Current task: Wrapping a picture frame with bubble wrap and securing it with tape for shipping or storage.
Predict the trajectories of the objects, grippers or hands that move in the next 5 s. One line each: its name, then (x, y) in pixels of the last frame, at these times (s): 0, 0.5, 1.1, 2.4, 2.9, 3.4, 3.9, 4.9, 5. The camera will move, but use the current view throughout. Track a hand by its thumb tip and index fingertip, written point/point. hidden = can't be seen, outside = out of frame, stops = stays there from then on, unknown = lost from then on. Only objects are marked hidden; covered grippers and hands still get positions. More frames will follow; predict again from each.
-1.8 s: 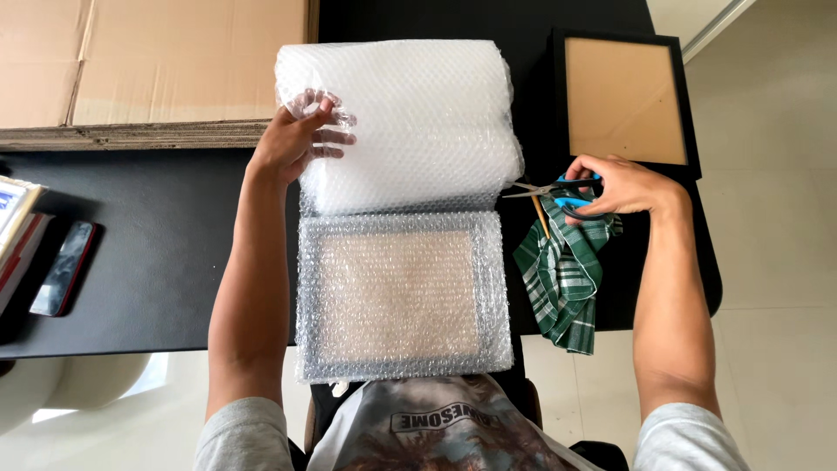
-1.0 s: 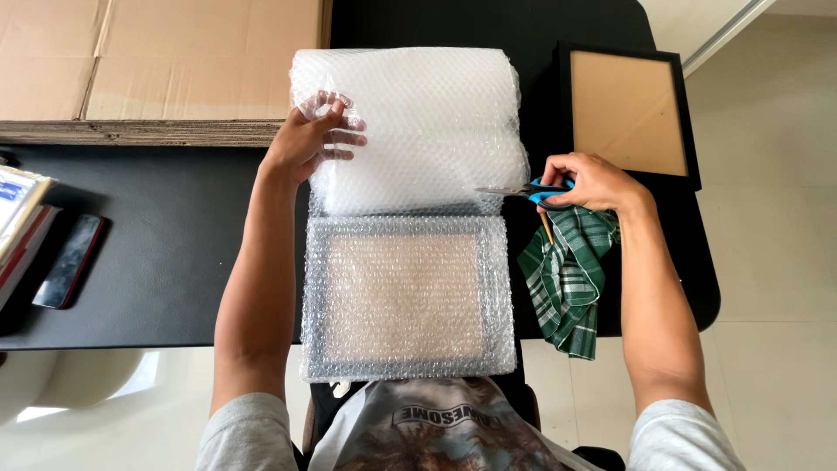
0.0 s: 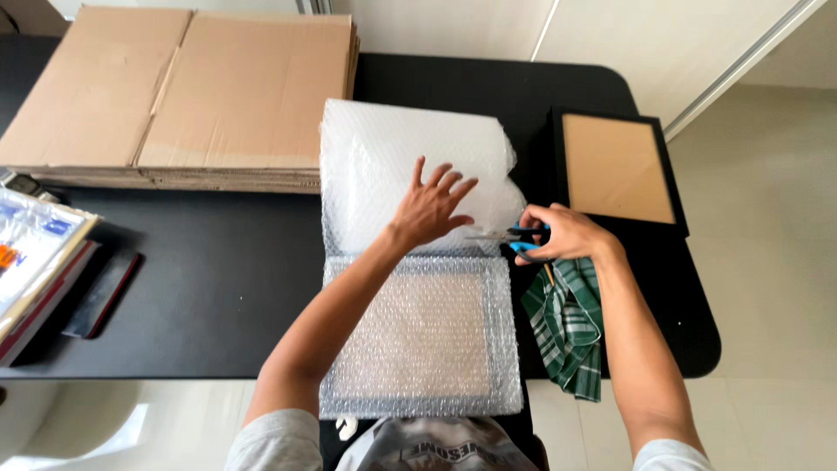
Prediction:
blue-handled scissors: (513, 237) (513, 233) (507, 234) (459, 236) (448, 238) (437, 242) (417, 243) (401, 247) (396, 246)
left hand: (471, 224)/(473, 184) (474, 208)/(471, 202) (475, 211)/(469, 207) (472, 200)/(467, 194) (401, 212)/(396, 194) (407, 216)/(402, 201) (403, 213)/(400, 199) (398, 201)/(393, 190) (399, 201)/(396, 189)
right hand: (519, 267)/(526, 234) (517, 257)/(530, 232) (509, 258)/(522, 230) (466, 249)/(490, 236) (448, 258)/(484, 244) (426, 257)/(461, 231) (402, 257)/(446, 246) (397, 273)/(424, 246) (391, 273)/(420, 246)

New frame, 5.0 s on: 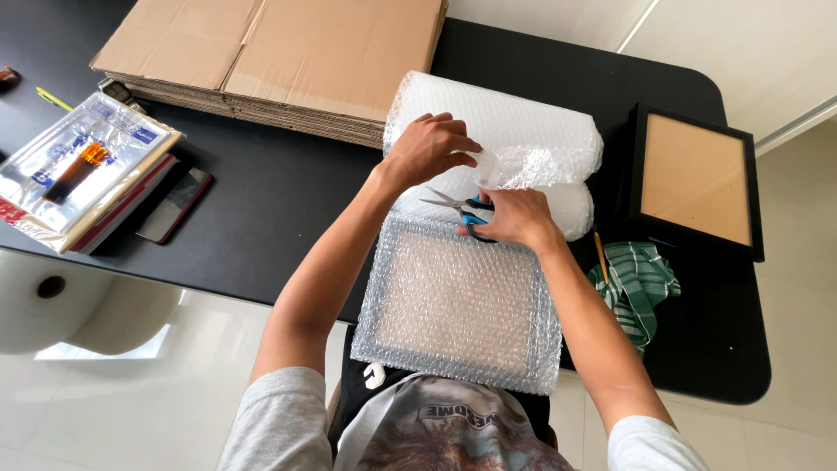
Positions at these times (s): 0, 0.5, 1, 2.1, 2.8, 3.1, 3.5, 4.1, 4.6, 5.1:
blue-handled scissors: (466, 209) (445, 205) (436, 201) (645, 279) (673, 311) (672, 325) stops
bubble wrap roll: (497, 147) (499, 147) (497, 147) (513, 124) (516, 88) (509, 127) stops
bubble-wrapped picture frame: (460, 301) (460, 301) (460, 301) (460, 301) (460, 301) (461, 299) (461, 299) (472, 279) stops
left hand: (477, 165)/(476, 152) (473, 177)/(477, 146) (406, 171)/(398, 169) (492, 177)/(512, 128) (501, 147)/(523, 102) (422, 210)/(404, 180) (428, 201)/(424, 198) (439, 178)/(444, 179) (437, 198)/(444, 201) (428, 236)/(430, 231)
right hand: (455, 235)/(486, 215) (432, 220)/(449, 211) (422, 225)/(448, 210) (626, 290)/(667, 311) (665, 322)/(677, 326) (584, 253)/(594, 245) (468, 226)/(472, 229) (466, 208)/(479, 220) (496, 209)/(497, 204) (480, 262)/(487, 244)

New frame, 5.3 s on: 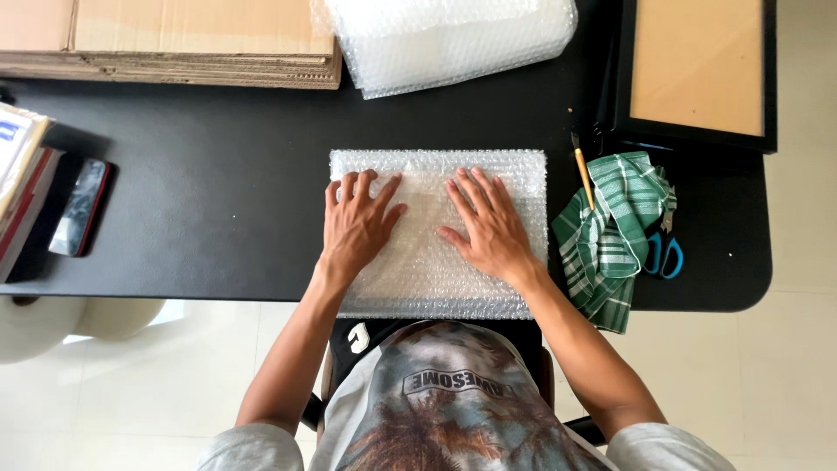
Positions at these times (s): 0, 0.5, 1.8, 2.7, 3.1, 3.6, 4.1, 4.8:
bubble wrap roll: (451, 39) (451, 39) outside (490, 28) stops
brown tape roll: hidden hidden (375, 2) (371, 1) (364, 45) (422, 126) (489, 174) (517, 189)
left hand: (402, 205)/(395, 181) (400, 203)/(394, 184) (397, 170)/(383, 173) (389, 184)/(388, 168) (386, 180)/(388, 161) (329, 130)/(335, 96) (446, 181)/(441, 183) (459, 208)/(454, 156)
right hand: (435, 228)/(448, 185) (437, 213)/(446, 188) (498, 72)/(483, 21) (371, 41)/(371, 15) (369, 68)/(373, 49) (433, 175)/(435, 155) (479, 208)/(505, 184) (478, 203)/(479, 191)

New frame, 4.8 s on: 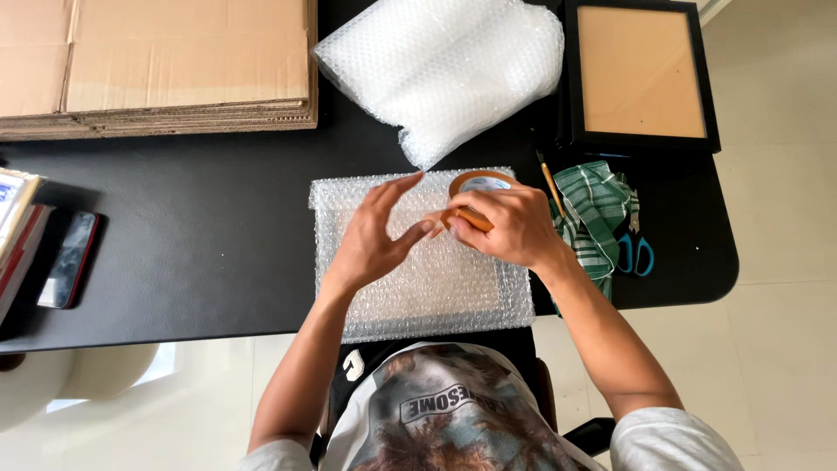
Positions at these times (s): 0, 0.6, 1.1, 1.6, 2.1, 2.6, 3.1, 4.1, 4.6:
blue-handled scissors: (634, 245) (634, 245) (632, 238) (682, 248) (478, 306) (457, 282) (445, 272) (554, 201) (541, 207)
brown tape roll: (483, 200) (486, 204) (491, 208) (504, 203) (486, 206) (477, 206) (467, 212) (445, 255) (445, 255)
small scrap of brown tape: hidden hidden hidden hidden hidden hidden hidden (478, 205) (543, 191)
left hand: (432, 223)/(423, 176) (438, 220)/(451, 216) (465, 229)/(468, 224) (486, 223)/(494, 208) (452, 217)/(449, 213) (444, 208)/(443, 207) (435, 215)/(432, 212) (474, 211)/(487, 155) (548, 196)/(544, 129)
right hand: (450, 217)/(449, 206) (464, 245)/(480, 225) (621, 256)/(642, 255) (675, 274)/(678, 264) (506, 323)/(463, 330) (471, 293)/(439, 297) (450, 285)/(433, 290) (550, 225)/(568, 230) (546, 193)/(550, 186)

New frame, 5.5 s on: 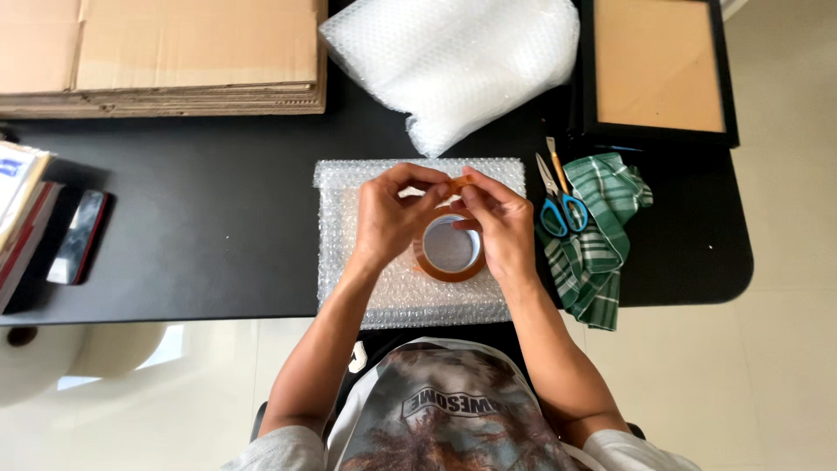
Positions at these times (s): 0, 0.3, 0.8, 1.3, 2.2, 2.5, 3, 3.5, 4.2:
small scrap of brown tape: (456, 184) (311, 151) (305, 237) (211, 269) (177, 223) (192, 221) (216, 219) (251, 211) (251, 211)
left hand: (449, 187)/(446, 170) (293, 162)/(291, 154) (310, 251)/(298, 227) (211, 274)/(202, 264) (190, 234)/(178, 222) (206, 233)/(187, 241) (201, 229)/(194, 223) (286, 252)/(287, 231) (421, 269)/(417, 264)
right hand: (463, 189)/(465, 168) (430, 202)/(435, 175) (290, 235)/(294, 227) (198, 272)/(204, 268) (183, 225)/(169, 225) (186, 206)/(202, 203) (230, 227)/(238, 224) (316, 237)/(311, 230) (450, 284)/(448, 266)

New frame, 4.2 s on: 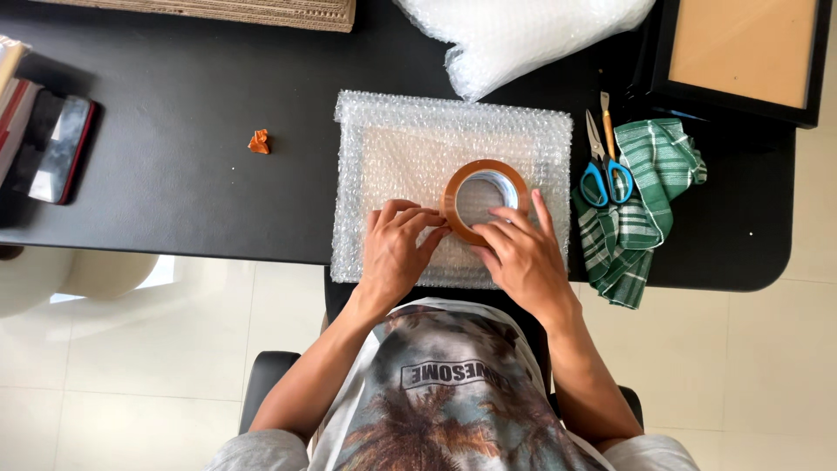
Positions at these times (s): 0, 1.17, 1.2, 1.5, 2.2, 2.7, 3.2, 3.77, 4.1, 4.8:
brown tape roll: (485, 201) (599, 172) (598, 172) (569, 190) (476, 178) (468, 183) (469, 214) (469, 235) stops
left hand: (445, 230)/(443, 224) (464, 115)/(449, 115) (466, 115)/(450, 115) (452, 159)/(445, 157) (466, 133)/(460, 135) (456, 121)/(453, 119) (460, 124)/(453, 125) (454, 128)/(446, 131) (457, 142)/(459, 145) (446, 157)/(458, 158)
right hand: (475, 250)/(475, 229) (572, 208)/(600, 191) (572, 207)/(600, 190) (599, 186)/(592, 171) (467, 185)/(475, 162) (443, 195)/(454, 185) (462, 203)/(454, 190) (479, 223)/(463, 217) (491, 218)/(474, 216) (487, 215)/(463, 216)

